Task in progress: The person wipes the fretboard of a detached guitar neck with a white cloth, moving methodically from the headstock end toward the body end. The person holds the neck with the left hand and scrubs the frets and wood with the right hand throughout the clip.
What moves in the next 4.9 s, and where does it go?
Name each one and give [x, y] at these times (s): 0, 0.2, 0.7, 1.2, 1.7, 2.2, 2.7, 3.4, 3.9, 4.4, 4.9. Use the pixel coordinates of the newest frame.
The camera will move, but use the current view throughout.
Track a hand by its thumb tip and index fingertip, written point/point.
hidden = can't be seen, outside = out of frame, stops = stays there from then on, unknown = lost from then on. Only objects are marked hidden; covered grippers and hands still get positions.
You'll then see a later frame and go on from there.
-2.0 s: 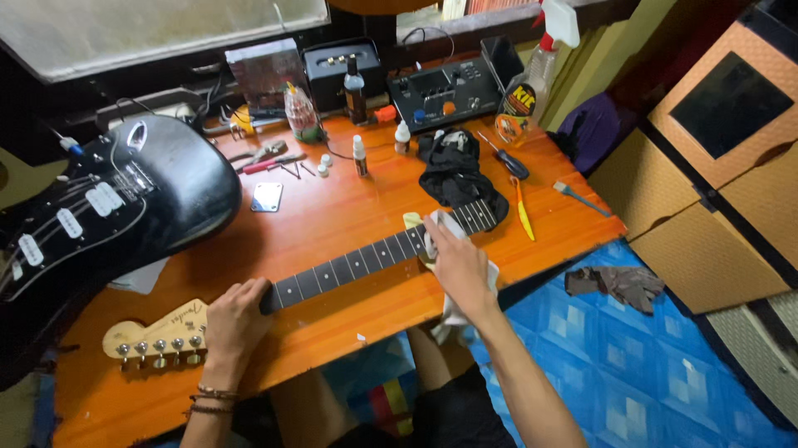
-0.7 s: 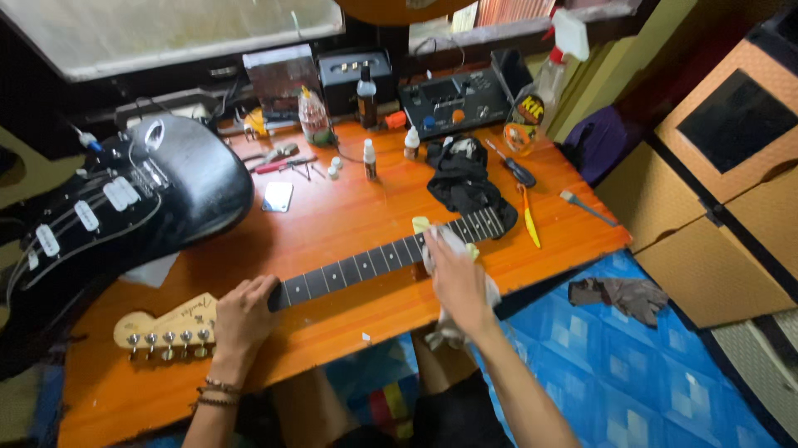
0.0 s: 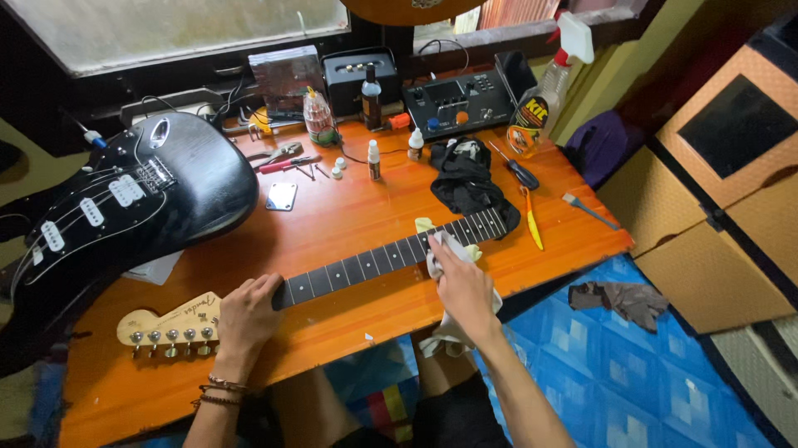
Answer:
white cloth: [464, 289] [461, 286] [454, 289] [446, 284] [451, 294] [463, 279] [474, 284] [474, 287] [473, 282] [473, 284] [459, 289]
left hand: [276, 302]/[276, 293] [273, 305]/[275, 293] [277, 304]/[277, 292] [275, 302]/[275, 289] [279, 308]/[277, 291] [275, 306]/[275, 293] [284, 310]/[276, 296] [286, 310]/[277, 297] [262, 301]/[272, 291] [268, 312]/[277, 296] [342, 292]/[324, 269]
right hand: [449, 277]/[426, 238] [443, 280]/[423, 241] [437, 281]/[416, 243] [428, 271]/[405, 235] [438, 294]/[416, 252] [445, 253]/[433, 219] [453, 283]/[444, 243] [466, 276]/[446, 239] [456, 271]/[442, 233] [456, 271]/[443, 234] [444, 288]/[418, 249]

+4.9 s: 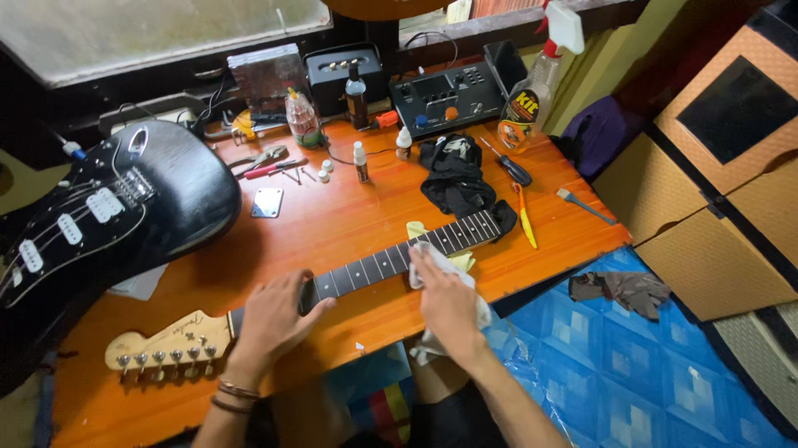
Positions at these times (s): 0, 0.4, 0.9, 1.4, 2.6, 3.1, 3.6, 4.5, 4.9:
detached guitar neck: [308, 292] [307, 292] [308, 292] [304, 294] [301, 296] [285, 291] [258, 291] [237, 282] [235, 303]
white cloth: [450, 294] [481, 296] [504, 280] [504, 262] [509, 266] [487, 280] [460, 297] [436, 292] [425, 300]
left hand: [330, 301]/[311, 277] [339, 302]/[302, 296] [340, 300]/[302, 296] [340, 301]/[302, 293] [339, 302]/[305, 294] [316, 302]/[277, 295] [286, 300]/[239, 291] [272, 295]/[218, 284] [279, 308]/[224, 301]
right hand: [434, 293]/[407, 253] [490, 261]/[468, 223] [509, 228]/[512, 204] [489, 245]/[465, 222] [496, 277]/[470, 244] [492, 273]/[477, 237] [471, 280]/[463, 246] [427, 241]/[413, 217] [414, 266]/[389, 246]

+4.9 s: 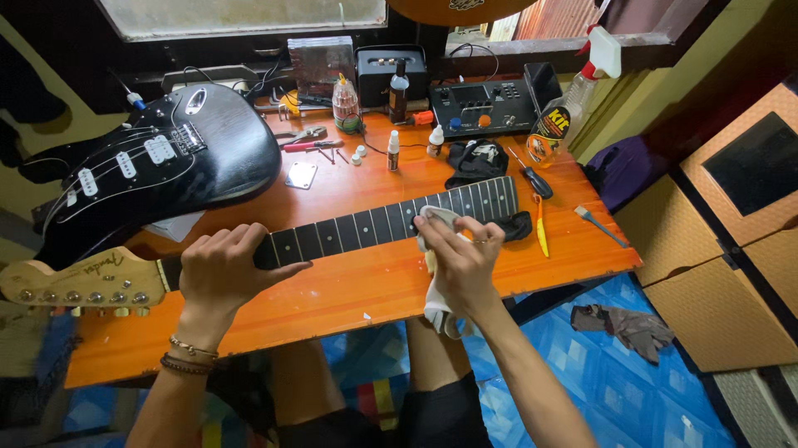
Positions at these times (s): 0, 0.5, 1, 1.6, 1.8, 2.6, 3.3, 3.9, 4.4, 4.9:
detached guitar neck: [266, 251] [258, 263] [274, 267] [266, 271] [277, 269] [275, 276] [278, 273] [288, 276] [277, 283] [293, 277]
left hand: [303, 263]/[256, 248] [307, 273]/[258, 258] [312, 281]/[263, 262] [310, 279]/[261, 267] [312, 284]/[262, 270] [320, 284]/[274, 273] [320, 284]/[276, 271] [329, 286]/[274, 283] [327, 289]/[271, 288] [325, 286]/[286, 272]
right hand: [434, 241]/[414, 220] [424, 242]/[403, 230] [439, 244]/[416, 240] [435, 241]/[415, 235] [437, 244]/[413, 233] [426, 238]/[410, 219] [429, 234]/[408, 216] [449, 241]/[453, 223] [436, 256]/[425, 243] [441, 235]/[466, 240]

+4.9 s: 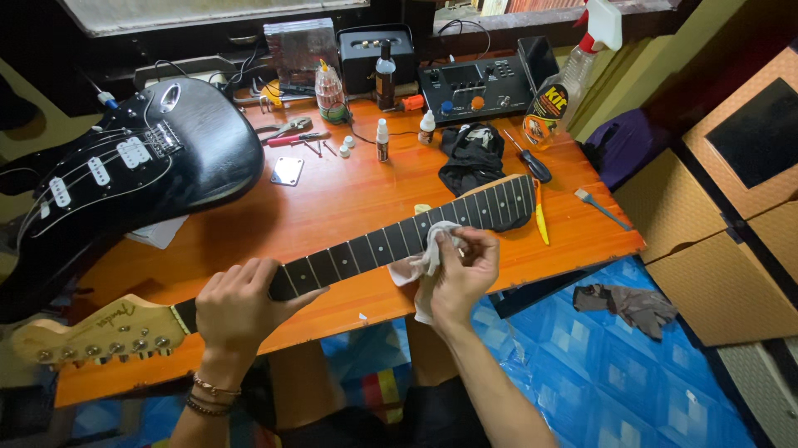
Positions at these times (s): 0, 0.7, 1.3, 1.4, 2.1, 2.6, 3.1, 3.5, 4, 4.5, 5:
right hand: [435, 230]/[462, 234] [423, 217]/[429, 238] [430, 219]/[442, 246] [424, 230]/[434, 244] [423, 212]/[436, 242] [426, 210]/[433, 232] [434, 221]/[444, 236] [440, 219]/[430, 234] [430, 232]/[440, 244] [434, 228]/[441, 243] [431, 238]/[443, 256]

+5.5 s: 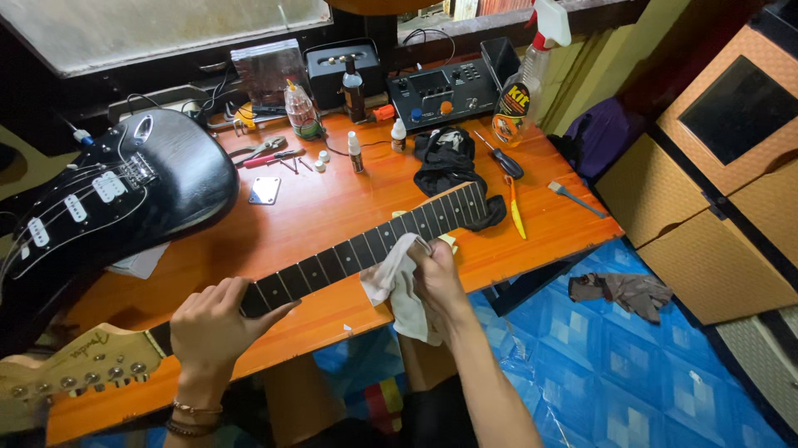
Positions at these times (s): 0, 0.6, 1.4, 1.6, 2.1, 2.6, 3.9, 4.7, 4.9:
white cloth: [400, 285] [401, 283] [396, 268] [399, 281] [399, 281] [399, 281] [395, 263] [407, 281] [402, 262]
right hand: [403, 243]/[429, 264] [403, 239]/[412, 255] [403, 223]/[406, 250] [401, 237]/[413, 253] [399, 239]/[408, 251] [405, 235]/[413, 253] [410, 214]/[411, 243] [414, 235]/[430, 253] [418, 207]/[419, 229]

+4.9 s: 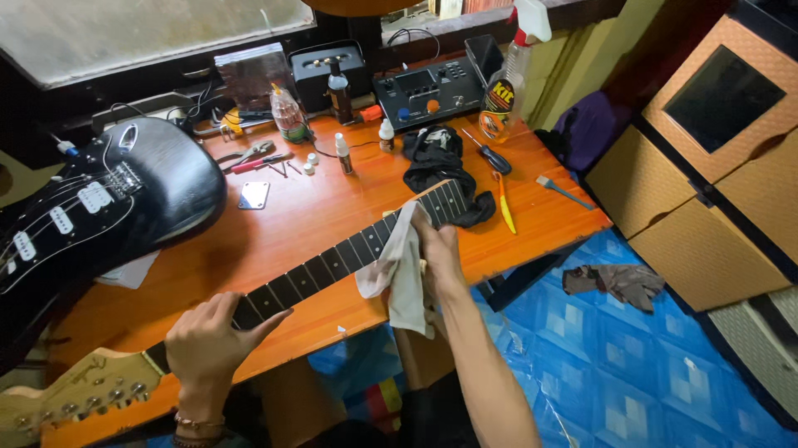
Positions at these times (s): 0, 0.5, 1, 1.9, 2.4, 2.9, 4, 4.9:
white cloth: [398, 263] [404, 260] [404, 260] [412, 273] [418, 265] [416, 263] [421, 261] [429, 255]
right hand: [412, 208]/[413, 229] [424, 202]/[438, 243] [422, 205]/[424, 239] [430, 221]/[424, 216] [433, 209]/[433, 213] [428, 201]/[427, 217] [438, 199]/[442, 225] [444, 189]/[464, 222]

